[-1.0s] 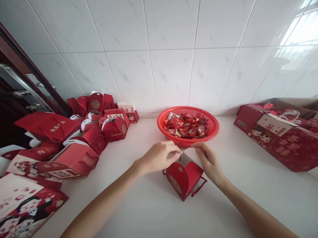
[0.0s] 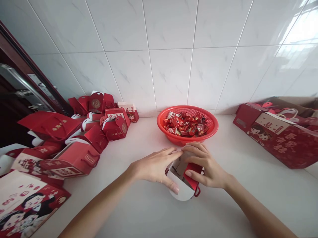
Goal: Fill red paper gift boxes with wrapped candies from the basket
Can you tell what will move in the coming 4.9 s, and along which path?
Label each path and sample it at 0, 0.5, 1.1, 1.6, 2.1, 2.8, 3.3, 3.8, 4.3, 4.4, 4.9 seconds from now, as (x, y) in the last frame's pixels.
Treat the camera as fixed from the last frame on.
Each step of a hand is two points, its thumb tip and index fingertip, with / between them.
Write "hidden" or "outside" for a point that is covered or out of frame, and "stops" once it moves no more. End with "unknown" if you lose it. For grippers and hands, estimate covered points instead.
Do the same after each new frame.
red gift box with gold emblem and cord handles: (185, 176) (187, 176) (184, 166) stops
handful of red wrapped candies: hidden hidden hidden hidden hidden hidden hidden (177, 119) (185, 117) (191, 113) (198, 113)
left hand: (181, 195)/(186, 155) (182, 197)/(184, 151) (185, 184)/(181, 148) (178, 132)/(180, 132) (180, 139)/(184, 129) (183, 120)/(184, 116) unknown
right hand: (186, 172)/(183, 166) (205, 177)/(194, 158) (201, 157)/(195, 147) (213, 136)/(207, 141) (208, 139)/(205, 147) (203, 141)/(202, 149) (202, 142)/(200, 150) (205, 135)/(203, 140) (185, 120)/(187, 117) (190, 117)/(191, 115) (198, 115)/(198, 113)

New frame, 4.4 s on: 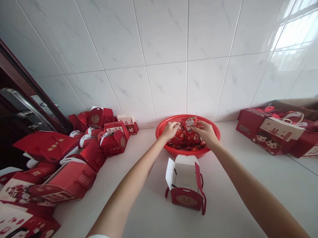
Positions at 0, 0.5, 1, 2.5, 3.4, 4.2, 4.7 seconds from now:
handful of red wrapped candies: (191, 124) (198, 122) (197, 126) (201, 129) (201, 128) (201, 127) (204, 125)
left hand: (178, 126)/(182, 126) (175, 141)/(177, 141) (182, 131)/(181, 128) (182, 129)/(187, 126) (194, 130)/(195, 126) (196, 130)/(195, 120) (195, 147)/(199, 145)
right hand: (190, 128)/(191, 125) (198, 125)/(198, 122) (196, 127)/(198, 125) (203, 122)/(204, 121) (200, 120)/(202, 121) (196, 119)/(199, 122) (204, 116)/(208, 120)

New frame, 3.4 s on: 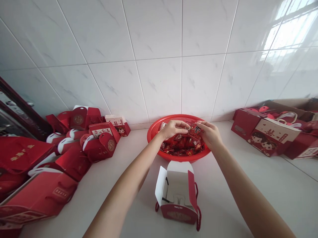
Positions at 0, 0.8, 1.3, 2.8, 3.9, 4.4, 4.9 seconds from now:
left hand: (188, 132)/(189, 128) (190, 132)/(190, 121) (190, 150)/(194, 148) (180, 147)/(187, 147) (178, 145)/(182, 146) (182, 145)/(186, 139) (189, 155)/(186, 151)
right hand: (195, 122)/(198, 123) (191, 120)/(194, 124) (199, 117)/(204, 122) (199, 123)/(203, 121) (198, 124)/(200, 121) stops

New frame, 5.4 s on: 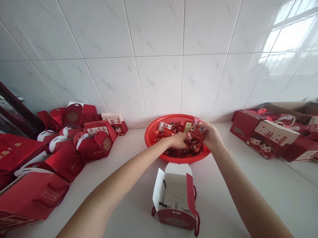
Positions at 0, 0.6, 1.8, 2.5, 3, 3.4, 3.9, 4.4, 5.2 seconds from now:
left hand: (188, 148)/(188, 149) (180, 134)/(182, 133) (180, 136)/(185, 136) (187, 129)/(188, 120) (189, 132)/(190, 122) (175, 157)/(179, 153) (176, 146)/(177, 148) (176, 131)/(180, 128) (181, 125)/(180, 123)

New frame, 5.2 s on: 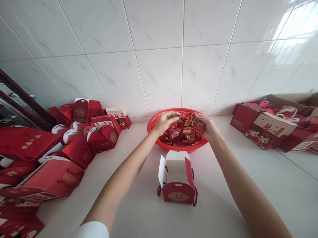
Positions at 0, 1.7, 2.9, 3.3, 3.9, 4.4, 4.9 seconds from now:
red gift box with gold emblem and cord handles: (177, 180) (182, 182) (185, 182) (185, 183) (185, 183) stops
handful of red wrapped candies: (198, 124) (181, 163) (180, 180) (179, 184) (183, 181) stops
left hand: (181, 118)/(180, 116) (173, 196)/(168, 174) (177, 205)/(172, 170) unknown
right hand: (193, 115)/(194, 114) (178, 170)/(175, 168) (180, 163)/(175, 163) (168, 153)/(174, 149) (184, 163)/(177, 165) (183, 171)/(179, 180) (184, 176)/(183, 181)

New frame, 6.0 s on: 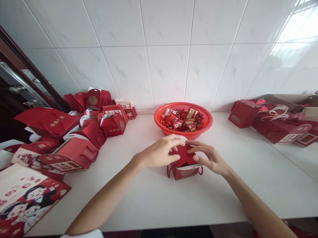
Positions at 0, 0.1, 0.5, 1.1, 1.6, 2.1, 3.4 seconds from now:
red gift box with gold emblem and cord handles: (185, 162) (184, 161) (183, 161) (182, 164) (185, 166) (185, 167) (196, 161)
left hand: (180, 155)/(188, 146) (178, 153)/(185, 140) (178, 155)/(179, 131) (186, 153)/(178, 157) (184, 162)/(183, 158) (184, 162)/(184, 158) (195, 139)/(198, 126)
right hand: (192, 157)/(187, 154) (193, 157)/(186, 153) (191, 167)/(186, 152) (191, 156)/(187, 143) (189, 156)/(184, 152) (205, 143)/(208, 147) (190, 139)/(204, 140)

